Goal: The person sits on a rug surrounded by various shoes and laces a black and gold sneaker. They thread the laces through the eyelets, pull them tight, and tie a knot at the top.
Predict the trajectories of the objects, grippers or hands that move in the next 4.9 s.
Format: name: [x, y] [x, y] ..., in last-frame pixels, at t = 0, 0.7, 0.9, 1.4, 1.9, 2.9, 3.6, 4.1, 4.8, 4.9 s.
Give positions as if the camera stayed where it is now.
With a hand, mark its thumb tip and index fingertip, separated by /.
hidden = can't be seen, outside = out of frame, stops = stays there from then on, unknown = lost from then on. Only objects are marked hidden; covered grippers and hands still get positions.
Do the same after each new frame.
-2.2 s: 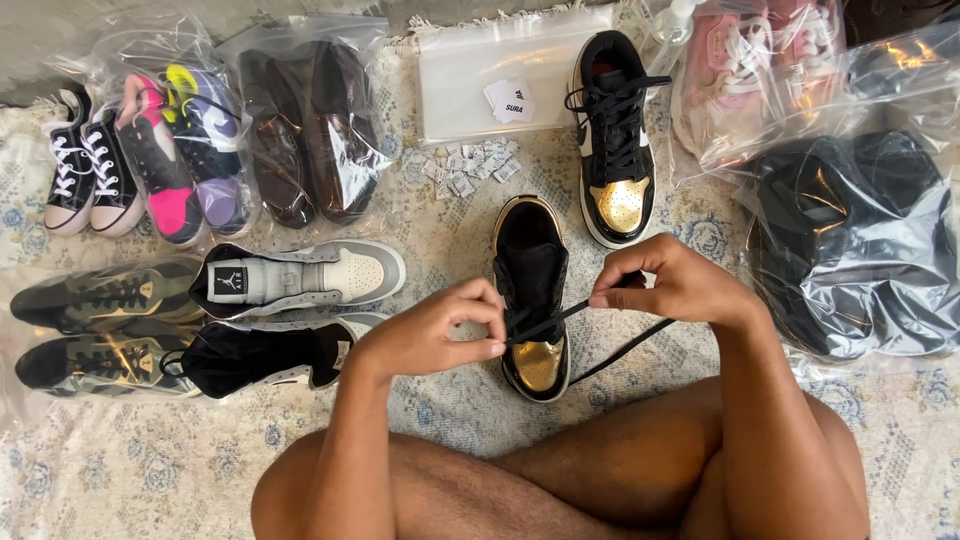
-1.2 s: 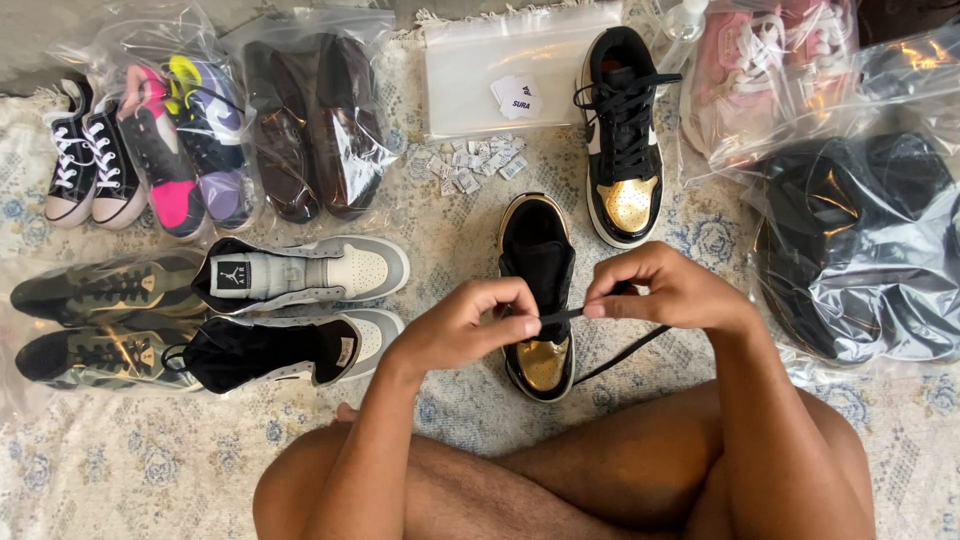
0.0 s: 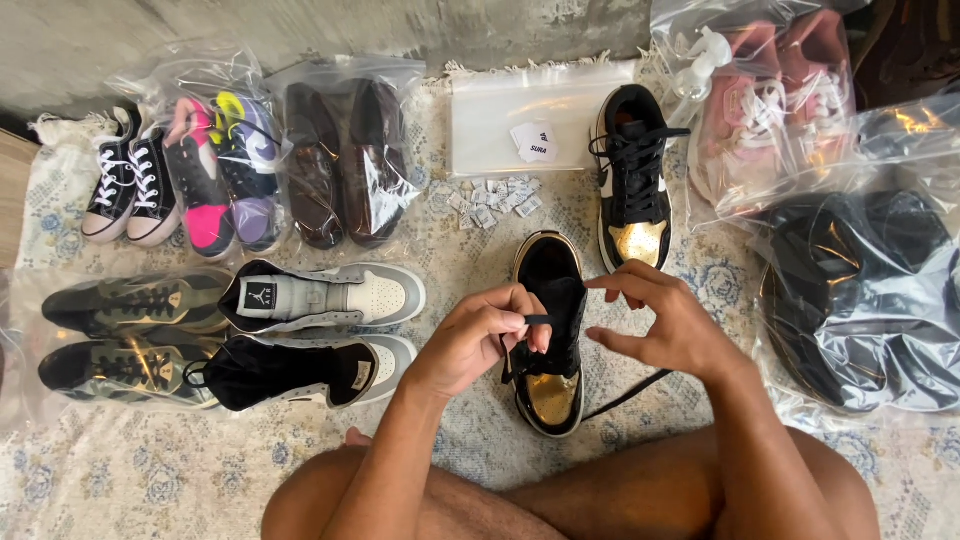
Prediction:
black shoelace: [540, 324] [562, 318] [577, 334] [589, 352] [586, 347] [577, 337] [578, 336] [577, 336] [561, 329] [559, 327]
left hand: [519, 321]/[518, 337] [539, 328]/[548, 340] [551, 360]/[555, 372] [542, 322]/[546, 329] [555, 327]/[562, 311] [562, 332]/[568, 313] [563, 329]/[570, 313] [564, 325]/[570, 316] [534, 324]/[534, 348] [520, 322]/[515, 343]
right hand: [597, 334]/[589, 291] [591, 309]/[581, 300] [607, 309]/[594, 304] [618, 323]/[604, 314] [606, 330]/[601, 319] [596, 336]/[588, 325] [595, 333]/[588, 323] [591, 332]/[585, 313] [593, 334]/[575, 309] [593, 334]/[575, 309]

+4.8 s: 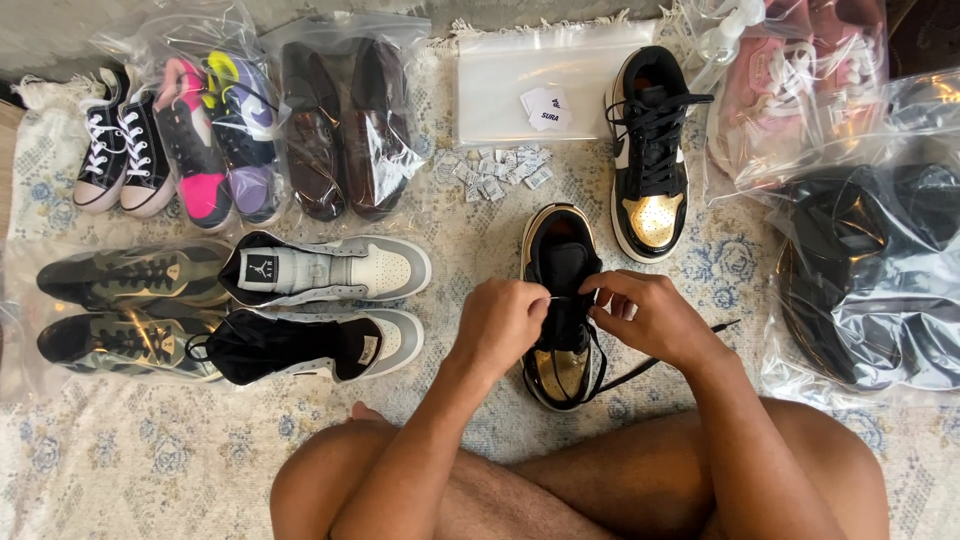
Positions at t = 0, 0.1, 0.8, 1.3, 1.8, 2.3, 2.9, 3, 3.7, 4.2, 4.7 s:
black shoelace: [567, 309] [565, 307] [540, 297] [531, 293] [531, 300] [558, 316] [580, 303] [582, 303] [572, 303] stops
left hand: [538, 304]/[538, 329] [524, 302]/[519, 323] [451, 301]/[462, 296] [399, 296]/[413, 292] [446, 313]/[448, 313] [543, 297]/[549, 279] [549, 288]/[541, 293] [550, 289]/[545, 291] [538, 296]/[523, 302] [519, 296]/[513, 308] [520, 295]/[519, 303]
right hand: [600, 315]/[582, 289] [600, 314]/[582, 289] [600, 314]/[582, 290] [602, 314]/[582, 291] [556, 324]/[577, 321] [575, 316]/[578, 315] [634, 299]/[637, 317] [632, 304]/[635, 322] [608, 276]/[621, 304] [601, 280]/[628, 313] [605, 275]/[631, 308]

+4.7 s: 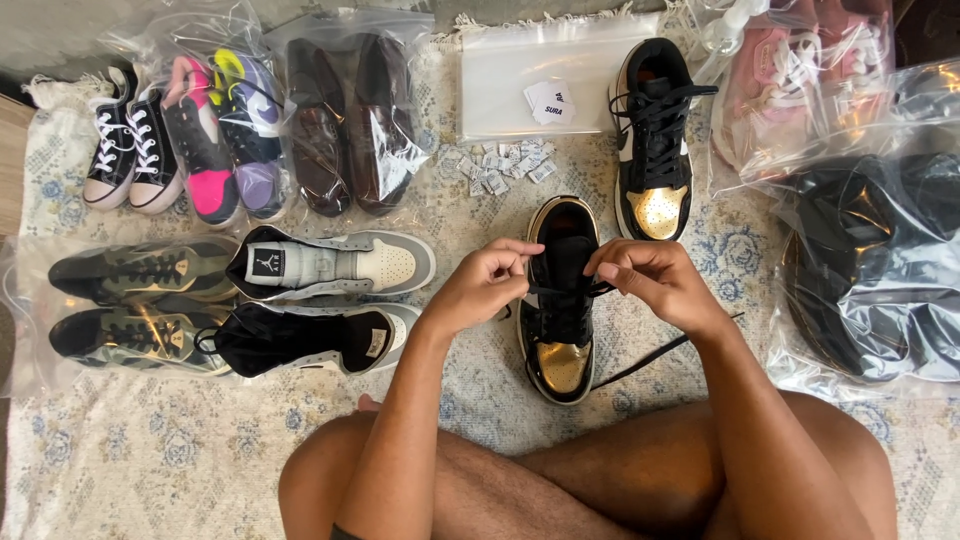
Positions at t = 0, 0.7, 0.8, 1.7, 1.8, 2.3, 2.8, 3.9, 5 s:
black shoelace: [571, 297] [573, 299] [575, 298] [582, 300] [583, 301] [575, 305] [559, 308] [544, 300] [554, 318]
left hand: [521, 289]/[520, 297] [550, 270]/[554, 271] [558, 277]/[556, 278] [565, 295]/[556, 294] [567, 282]/[556, 288] [562, 286]/[549, 288] [530, 294]/[518, 301] [492, 289]/[497, 298] [511, 331]/[515, 330]
right hand: [606, 268]/[632, 301] [600, 270]/[615, 297] [599, 273]/[616, 298] [594, 280]/[618, 305] [595, 280]/[619, 306] [588, 276]/[621, 305] [580, 276]/[609, 307] [586, 308]/[591, 305] [585, 299]/[586, 293]

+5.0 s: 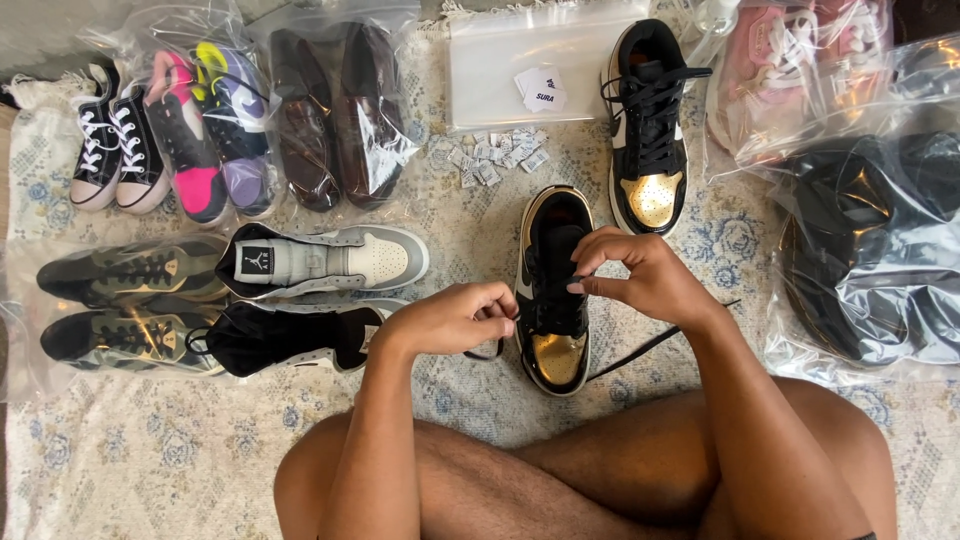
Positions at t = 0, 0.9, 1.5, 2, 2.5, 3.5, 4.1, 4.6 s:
black shoelace: [547, 310] [552, 304] [547, 293] [545, 289] [545, 289] [556, 294] stops
left hand: [504, 325]/[508, 324] [542, 267]/[532, 275] [533, 272]/[526, 277] [516, 272]/[517, 277] [515, 273]/[515, 276] [545, 281]/[538, 289] [542, 279]/[539, 284] [544, 279]/[545, 283]
right hand: [579, 292]/[579, 285] [590, 281]/[584, 277] [566, 254]/[555, 222] [576, 258]/[565, 231] [566, 246]/[560, 239] [561, 250]/[565, 256] [557, 257]/[558, 249] [559, 260]/[557, 251]

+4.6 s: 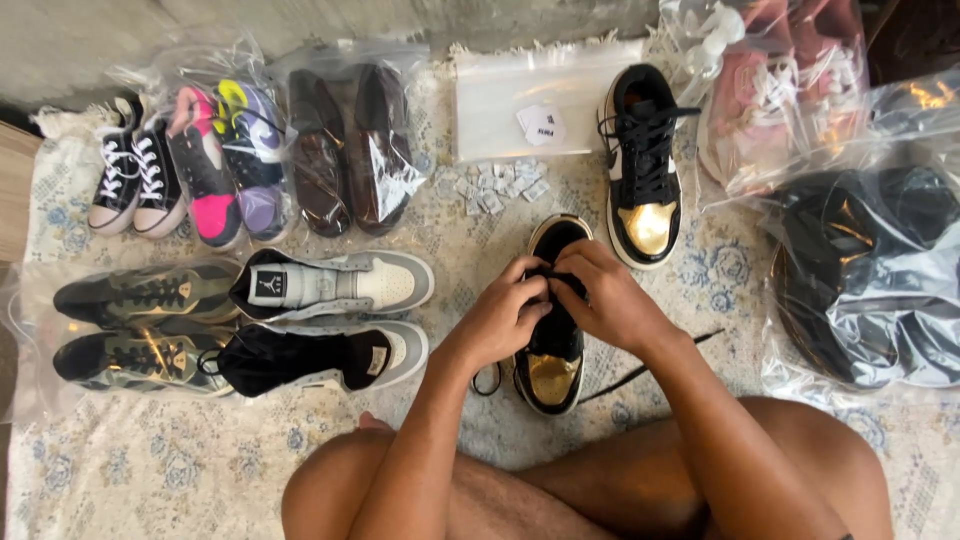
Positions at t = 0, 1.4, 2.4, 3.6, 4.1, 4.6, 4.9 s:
black shoelace: [555, 316] [555, 325] [553, 318] [599, 306] [629, 284] [630, 278] [632, 275]
left hand: [544, 302]/[545, 306] [545, 311]/[535, 318] [542, 311]/[535, 317] [600, 322]/[598, 303] [559, 347]/[541, 334] [547, 335]/[548, 329] [557, 342]/[558, 329]
right hand: [559, 284]/[557, 275] [564, 279]/[560, 284] [564, 280]/[559, 270] [583, 368]/[570, 347] [700, 241]/[676, 246] [691, 223]/[660, 228] [686, 223]/[658, 229]

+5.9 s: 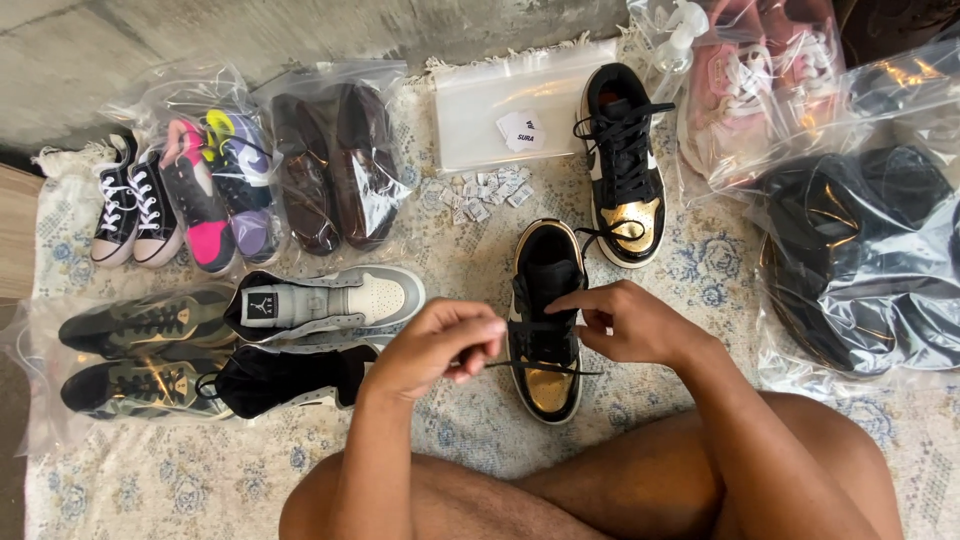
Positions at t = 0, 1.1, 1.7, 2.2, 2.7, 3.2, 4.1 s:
black shoelace: [540, 360] [549, 332] [525, 338] [525, 340] [550, 333] [560, 331] [565, 333]
left hand: [496, 320]/[495, 347] [483, 322]/[485, 347] [356, 286]/[368, 318] [428, 297]/[417, 320] [541, 322]/[543, 331] [534, 314]/[535, 321] [557, 316]/[560, 318]
right hand: [583, 330]/[554, 310] [621, 338]/[609, 346] [619, 382]/[618, 373] [621, 380]/[596, 358] [558, 329]/[529, 302] [596, 351]/[582, 352] [571, 327]/[560, 320]

